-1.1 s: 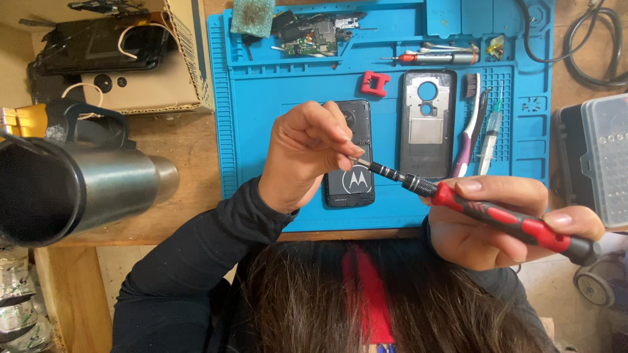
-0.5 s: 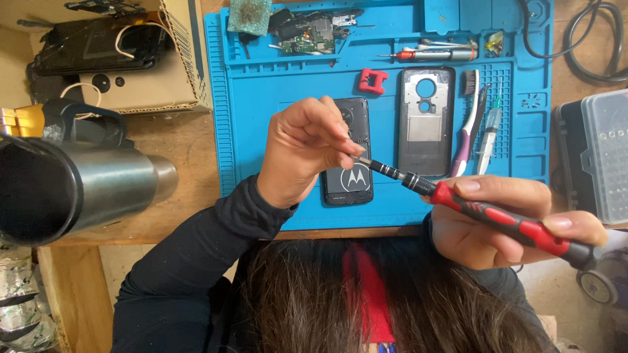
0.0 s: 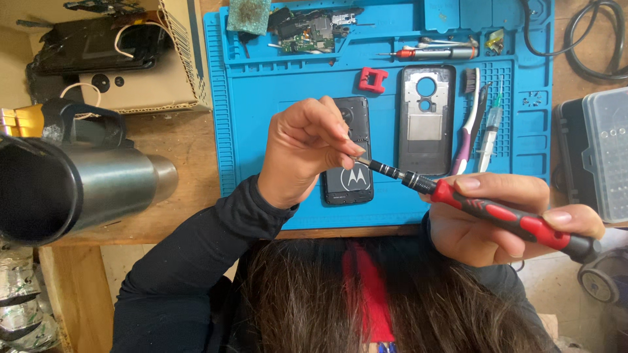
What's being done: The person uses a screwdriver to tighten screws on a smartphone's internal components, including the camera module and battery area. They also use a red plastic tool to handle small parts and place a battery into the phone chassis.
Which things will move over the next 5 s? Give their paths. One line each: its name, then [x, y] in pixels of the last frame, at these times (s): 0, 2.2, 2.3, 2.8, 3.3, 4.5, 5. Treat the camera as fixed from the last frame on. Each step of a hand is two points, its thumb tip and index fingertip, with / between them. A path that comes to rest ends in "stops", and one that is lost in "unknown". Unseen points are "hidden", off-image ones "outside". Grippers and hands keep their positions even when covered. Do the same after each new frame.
red and black precision screwdriver: [483, 210] [445, 228] [433, 221] hidden hidden hidden hidden
right hand: [521, 242]/[548, 219] [449, 240]/[463, 218] [430, 233]/[451, 208] [408, 200]/[419, 201] [420, 204]/[442, 219] [412, 200]/[439, 212] [408, 227]/[428, 209]

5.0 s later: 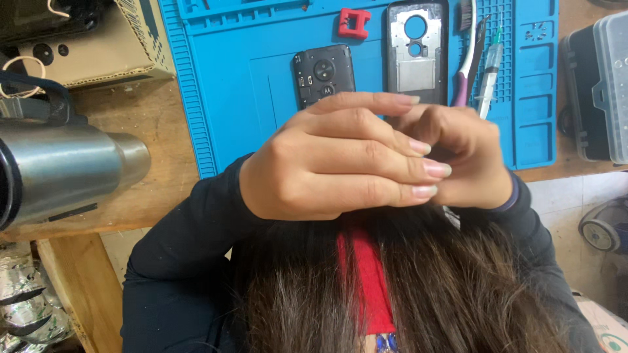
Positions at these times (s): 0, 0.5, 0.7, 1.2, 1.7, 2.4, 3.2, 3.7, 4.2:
left hand: [404, 191]/[430, 188] [400, 186]/[429, 184] [399, 184]/[421, 184] [385, 183]/[418, 175] [403, 190]/[424, 188] [408, 186]/[421, 182] [406, 192]/[433, 192] [415, 197]/[428, 190] [415, 206]/[427, 196]
right hand: [399, 183]/[421, 161] [389, 177]/[414, 150] [392, 168]/[410, 162] [365, 171]/[402, 143] [407, 181]/[404, 143] [401, 157]/[416, 162] [394, 176]/[410, 145] [386, 180]/[413, 162] [399, 168]/[435, 170]

